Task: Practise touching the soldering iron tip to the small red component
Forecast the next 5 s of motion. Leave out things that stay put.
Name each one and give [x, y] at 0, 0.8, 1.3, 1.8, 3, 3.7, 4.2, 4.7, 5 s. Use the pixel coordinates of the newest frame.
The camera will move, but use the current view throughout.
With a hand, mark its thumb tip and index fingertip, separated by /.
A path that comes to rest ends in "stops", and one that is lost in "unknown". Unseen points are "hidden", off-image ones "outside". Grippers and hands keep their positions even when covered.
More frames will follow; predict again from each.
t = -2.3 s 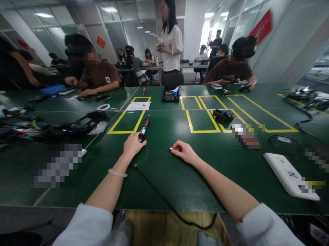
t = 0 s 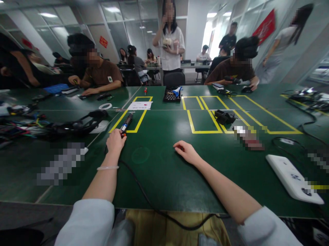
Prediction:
black and blue corded soldering iron: [126, 125] [125, 128] [125, 128] [125, 128] [132, 127] [173, 137] [175, 139] [175, 137] [157, 130]
small red component: [124, 135] [172, 148] [172, 149] [172, 148] [172, 151] [173, 150] [171, 151] hidden hidden
left hand: [126, 136]/[121, 133] [172, 150]/[175, 143] [172, 149]/[174, 143] [173, 150]/[174, 149] [137, 137]/[130, 132] [170, 153]/[170, 140] [172, 154]/[172, 142] [171, 151]/[170, 140] [153, 143]/[151, 134]

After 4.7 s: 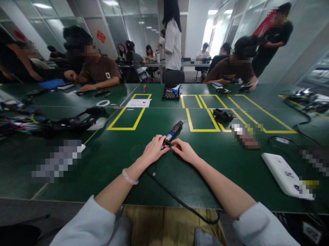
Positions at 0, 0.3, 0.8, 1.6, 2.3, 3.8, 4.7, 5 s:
black and blue corded soldering iron: [172, 134] [155, 127] [128, 125] [127, 127] [127, 127] [130, 125] [170, 135] [173, 137]
left hand: [169, 148]/[167, 138] [151, 141]/[149, 132] [128, 135]/[124, 129] [164, 145]/[168, 141] [170, 150]/[172, 145] [133, 137]/[128, 133] [167, 151]/[167, 138] [168, 154]/[171, 140]

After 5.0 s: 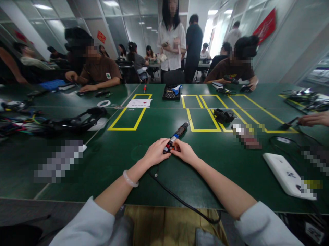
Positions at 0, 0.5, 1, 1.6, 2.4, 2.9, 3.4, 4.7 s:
black and blue corded soldering iron: [175, 137] [177, 136] [165, 129] [126, 124] [125, 127] [125, 127] [125, 127] [140, 128]
small red component: hidden hidden hidden hidden [166, 143] [171, 147] stops
left hand: [170, 154]/[172, 140] [172, 152]/[173, 139] [161, 144]/[158, 134] [127, 135]/[121, 130] [165, 145]/[168, 139] [170, 149]/[174, 141] [172, 148]/[173, 148] [144, 140]/[139, 134]

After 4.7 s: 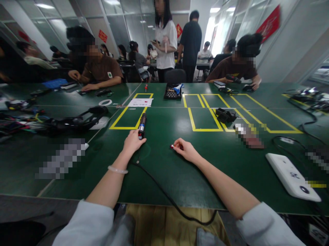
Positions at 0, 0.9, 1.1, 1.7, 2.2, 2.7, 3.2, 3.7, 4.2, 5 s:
black and blue corded soldering iron: [142, 126] [177, 136] [177, 135] [162, 128] [136, 123] [127, 123] stops
small red component: [172, 146] [173, 148] [168, 145] [156, 139] [131, 133] [143, 137] [157, 141] [173, 145] stops
left hand: [146, 139]/[141, 132] [174, 152]/[174, 138] [174, 150]/[174, 137] [158, 141]/[156, 130] [135, 133]/[130, 127] [128, 132]/[122, 127] [148, 131]/[147, 131] [174, 148]/[176, 141] [174, 147]/[176, 140] [175, 147]/[175, 146]

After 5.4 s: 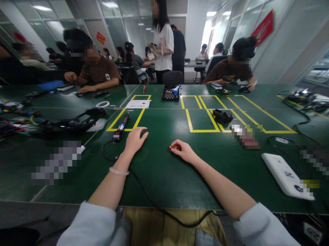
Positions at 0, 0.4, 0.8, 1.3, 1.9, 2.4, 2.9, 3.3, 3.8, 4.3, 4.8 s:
black and blue corded soldering iron: [122, 127] [123, 126] [124, 126] [160, 131] [173, 138] [174, 136] [146, 127] [123, 125] [123, 124] [122, 127] [122, 127]
left hand: [147, 133]/[147, 130] [125, 137]/[117, 132] [129, 138]/[123, 130] [158, 146]/[157, 134] [167, 154]/[171, 140] [170, 151]/[171, 138] [143, 140]/[140, 131] [124, 135]/[118, 129] [122, 133]/[120, 134] [164, 145]/[167, 144] [170, 150]/[173, 144]

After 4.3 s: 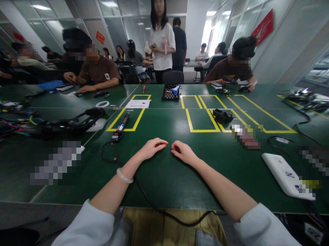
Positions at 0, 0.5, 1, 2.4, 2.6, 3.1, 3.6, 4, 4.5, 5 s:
black and blue corded soldering iron: [121, 127] [121, 127] [121, 127] [125, 126] [134, 127] [168, 134] [173, 138] [174, 136] [147, 125] [122, 125]
small red component: [166, 145] [170, 149] [170, 148] [168, 150] [168, 149] [171, 147] [169, 149] hidden hidden hidden
left hand: [165, 145]/[167, 144] [170, 150]/[173, 144] [172, 151]/[173, 148] [131, 137]/[124, 133] [140, 139]/[133, 134] [166, 151]/[165, 139] [170, 154]/[170, 140] [171, 150]/[170, 138] [145, 139]/[141, 130] [123, 135]/[119, 130]

